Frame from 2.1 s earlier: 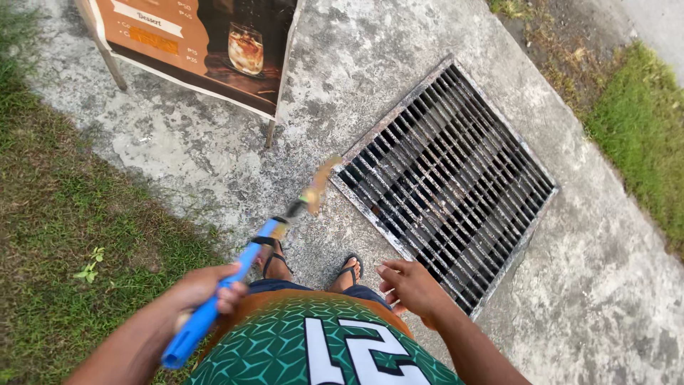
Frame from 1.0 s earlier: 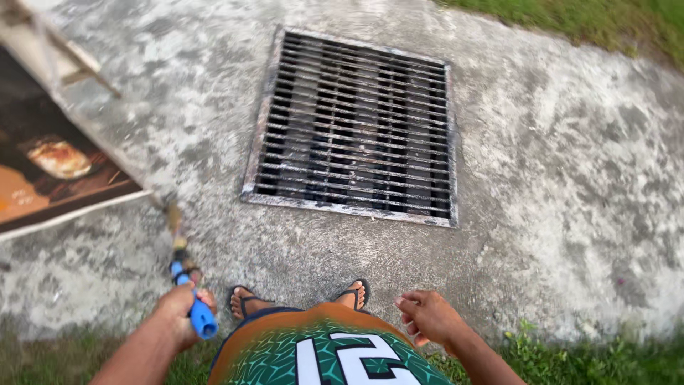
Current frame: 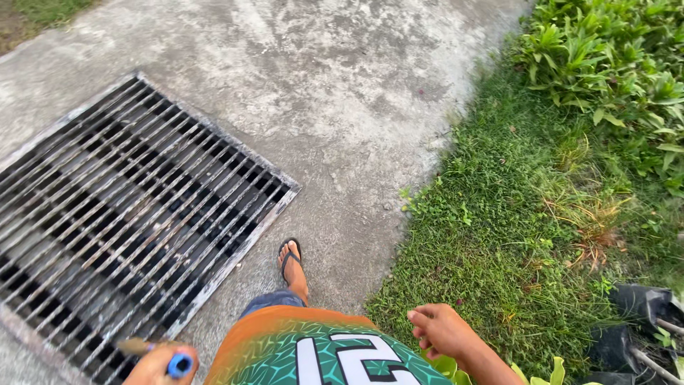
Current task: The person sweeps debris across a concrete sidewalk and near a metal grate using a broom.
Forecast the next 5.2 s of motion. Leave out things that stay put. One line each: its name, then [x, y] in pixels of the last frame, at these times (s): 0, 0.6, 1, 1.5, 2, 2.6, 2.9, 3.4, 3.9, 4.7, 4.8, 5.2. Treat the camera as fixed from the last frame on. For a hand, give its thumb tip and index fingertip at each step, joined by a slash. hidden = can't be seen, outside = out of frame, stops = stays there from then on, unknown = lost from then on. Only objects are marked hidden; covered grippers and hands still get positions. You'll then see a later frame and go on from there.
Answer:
straw broom with blue handle: [166, 358] [344, 88] [440, 135] [470, 126] [486, 123] [484, 129] [463, 128] [474, 138] [438, 115] [444, 125] [433, 124] [442, 116]
left hand: [177, 325]/[181, 333] [324, 129]/[325, 150] [322, 136]/[313, 136] [415, 93]/[399, 95] [438, 94]/[419, 96] [408, 111]/[393, 112] [384, 133]/[370, 132] [375, 123]/[362, 123] [382, 136]/[369, 135] [368, 133]/[355, 135] [369, 134]/[356, 134] [364, 124]/[351, 125]
right hand: [411, 313]/[408, 317] [337, 126]/[324, 143] [437, 169]/[438, 176] [481, 165]/[478, 163] [494, 158]/[490, 162] [484, 154]/[482, 158] [473, 151]/[472, 154] [495, 170]/[493, 174] [453, 139]/[449, 144] [441, 141]/[439, 143] [436, 132]/[436, 132] [437, 132]/[435, 131]

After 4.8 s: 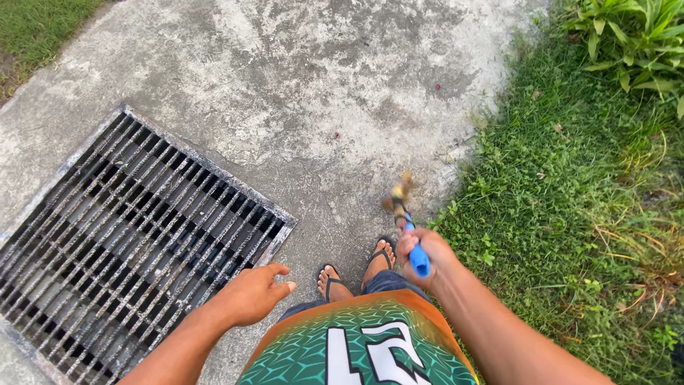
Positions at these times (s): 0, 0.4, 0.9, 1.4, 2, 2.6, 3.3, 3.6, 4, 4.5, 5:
straw broom with blue handle: [405, 219] [414, 212] [431, 154] [505, 126] [533, 69] [527, 62] [493, 71] [485, 32] [457, 35] [376, 66] [381, 60]
left hand: [292, 286]/[286, 269] [285, 271]/[280, 255] [298, 251]/[291, 238] [334, 175]/[320, 174] [403, 89]/[380, 97] [414, 83]/[389, 94] [412, 92]/[389, 99] [404, 103]/[381, 111] [399, 126]/[375, 138] [362, 137]/[344, 147] [357, 114]/[340, 131]
right hand: [409, 231]/[408, 231] [407, 237]/[405, 235] [446, 210]/[440, 218] [501, 161]/[504, 172] [530, 104]/[532, 110] [516, 97]/[515, 101] [481, 79]/[488, 77] [491, 55]/[493, 58] [453, 33]/[456, 32] [418, 88]/[422, 90] [402, 43]/[403, 52]

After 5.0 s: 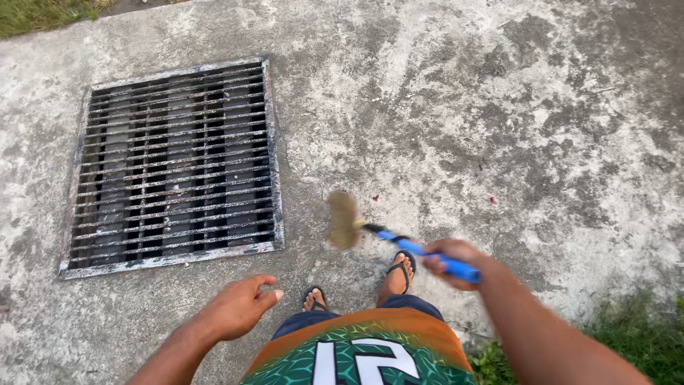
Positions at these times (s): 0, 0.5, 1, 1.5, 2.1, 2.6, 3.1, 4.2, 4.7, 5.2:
straw broom with blue handle: [398, 241] [486, 223] [578, 169] [354, 154] [415, 86] [324, 80] [461, 19] outside outside outside
left hand: [279, 294]/[271, 282] [369, 244]/[352, 236] [353, 218]/[336, 212] [318, 165]/[309, 165] [277, 145]/[272, 147] [264, 85]/[258, 91] [306, 40]/[297, 51] outside outside outside
right hand: [428, 247]/[424, 253] [533, 263]/[529, 269] [572, 195]/[573, 201] [374, 171]/[374, 180] [420, 117]/[420, 122] [346, 87]/[346, 94] [461, 49]/[460, 53] outside outside outside

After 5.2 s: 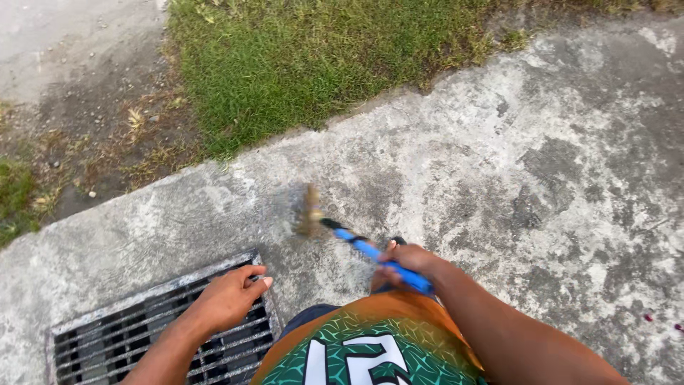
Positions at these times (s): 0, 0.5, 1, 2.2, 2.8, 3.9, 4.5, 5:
straw broom with blue handle: [355, 240] [553, 194] [518, 214] [493, 80] [649, 82] outside outside [476, 78]
left hand: [268, 280]/[260, 270] [321, 211]/[312, 205] [309, 150]/[302, 150] [303, 85]/[299, 90] outside/[402, 8] outside outside outside
right hand: [380, 257]/[382, 268] [546, 232]/[540, 237] [522, 243]/[520, 253] [488, 115]/[483, 118] [621, 100]/[618, 104] [638, 1]/[629, 4] [613, 44]/[608, 51] [467, 52]/[466, 49]

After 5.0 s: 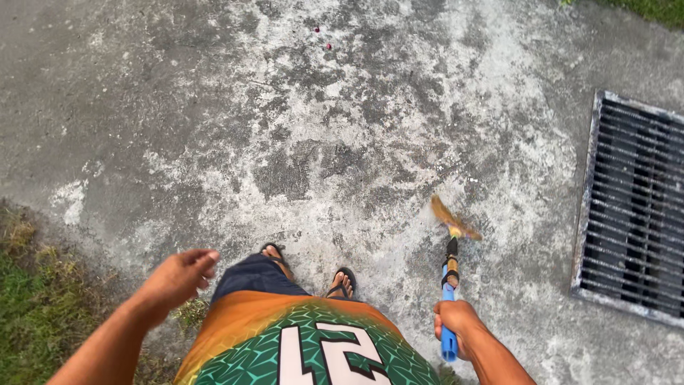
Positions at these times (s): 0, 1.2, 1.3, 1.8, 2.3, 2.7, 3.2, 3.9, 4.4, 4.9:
straw broom with blue handle: [450, 273] [201, 151] [192, 130] [366, 167] [335, 35] [405, 35] outside outside outside outside
left hand: [214, 256]/[213, 259] [88, 225]/[96, 232] [83, 223]/[92, 232] [94, 181]/[102, 191] [147, 80]/[152, 97] [163, 66]/[163, 84] [191, 41]/[193, 62] outside outside outside
right hand: [433, 307]/[432, 311] [212, 184]/[215, 188] [212, 170]/[216, 174] [361, 170]/[361, 176] [344, 75]/[341, 75] [394, 47]/[393, 50] [344, 3]/[344, 2] outside outside outside

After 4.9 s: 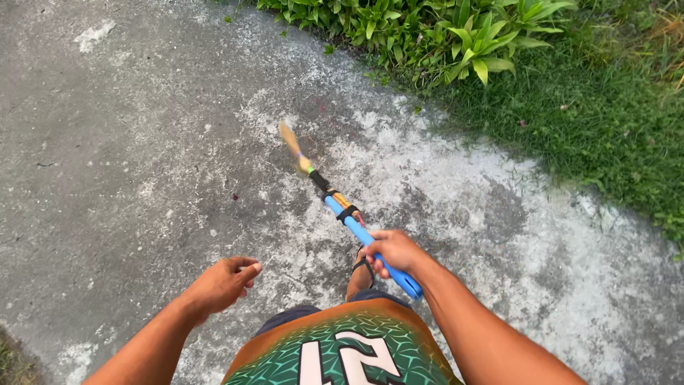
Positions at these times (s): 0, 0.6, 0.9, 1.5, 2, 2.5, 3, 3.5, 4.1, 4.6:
straw broom with blue handle: [343, 209] [376, 172] [334, 113] [243, 60] [247, 19] outside outside outside [281, 20] outside
left hand: [260, 266]/[256, 267] [259, 244]/[257, 251] [242, 215]/[244, 225] [170, 136]/[174, 150] [153, 99]/[161, 118] [189, 66]/[195, 90] [260, 78]/[269, 99] [339, 66]/[349, 83] [357, 17]/[367, 35] outside/[306, 8]
right hand: [368, 251]/[363, 246] [379, 199]/[382, 201] [357, 153]/[353, 147] [276, 80]/[274, 83] [263, 27]/[265, 24] outside outside outside [266, 2]/[270, 1] outside

